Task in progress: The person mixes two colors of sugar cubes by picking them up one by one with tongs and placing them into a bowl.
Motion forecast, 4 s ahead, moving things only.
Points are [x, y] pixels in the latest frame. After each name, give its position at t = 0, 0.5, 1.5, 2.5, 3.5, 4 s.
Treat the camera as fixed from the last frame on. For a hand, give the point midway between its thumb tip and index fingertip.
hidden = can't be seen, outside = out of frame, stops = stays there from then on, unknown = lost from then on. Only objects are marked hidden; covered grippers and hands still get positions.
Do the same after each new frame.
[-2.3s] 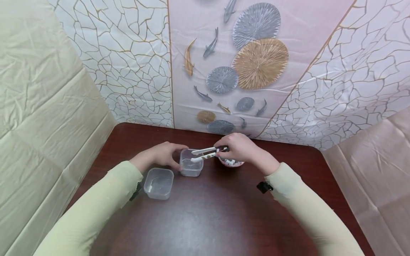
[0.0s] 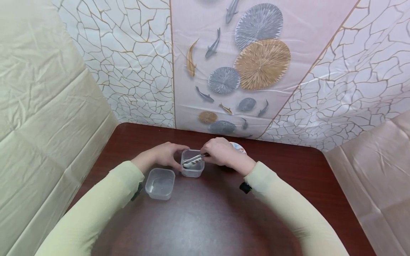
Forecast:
white-tipped tongs: [198, 158] [211, 153] [249, 149] [230, 149] [198, 157] [196, 156]
sugar cube: [186, 165] [196, 156] [234, 151] hidden hidden hidden
right hand: [208, 158] [221, 152] [260, 149] [240, 149] [209, 155] [206, 156]

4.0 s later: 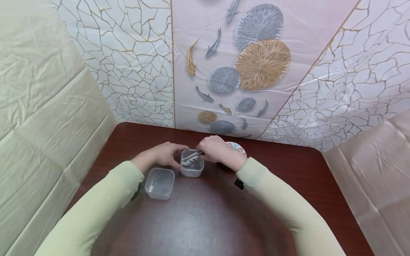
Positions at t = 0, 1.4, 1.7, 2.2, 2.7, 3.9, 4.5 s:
white-tipped tongs: [195, 156] [235, 150] [243, 152] [246, 154] [235, 152] [198, 159] [196, 158]
sugar cube: [184, 164] [218, 152] [227, 154] hidden hidden hidden hidden
right hand: [205, 155] [245, 149] [253, 153] [257, 155] [245, 151] [209, 158] [206, 157]

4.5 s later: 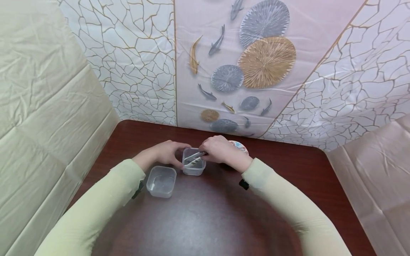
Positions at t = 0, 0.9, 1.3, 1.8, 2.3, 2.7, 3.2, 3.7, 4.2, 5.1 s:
white-tipped tongs: [198, 157] [215, 151] [234, 150] [251, 147] [251, 147] [244, 147] [218, 152] [204, 157] [197, 159] [199, 156]
sugar cube: [186, 164] [199, 155] [218, 152] [236, 149] hidden hidden hidden hidden hidden hidden
right hand: [208, 156] [224, 151] [244, 149] [262, 147] [261, 147] [254, 147] [228, 150] [215, 156] [208, 158] [210, 155]

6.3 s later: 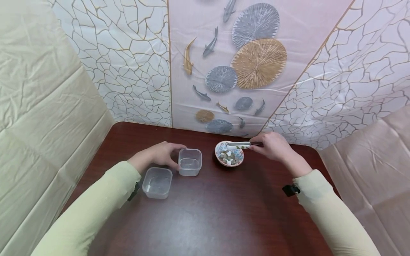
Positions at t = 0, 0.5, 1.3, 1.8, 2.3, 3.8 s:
white-tipped tongs: [243, 145] [244, 146] [241, 150] [241, 162] [238, 174] [226, 193]
left hand: [188, 158] [188, 158] [185, 153] [173, 150] [160, 155] [147, 162]
right hand: [253, 145] [254, 145] [250, 150] [251, 162] [248, 175] [236, 193]

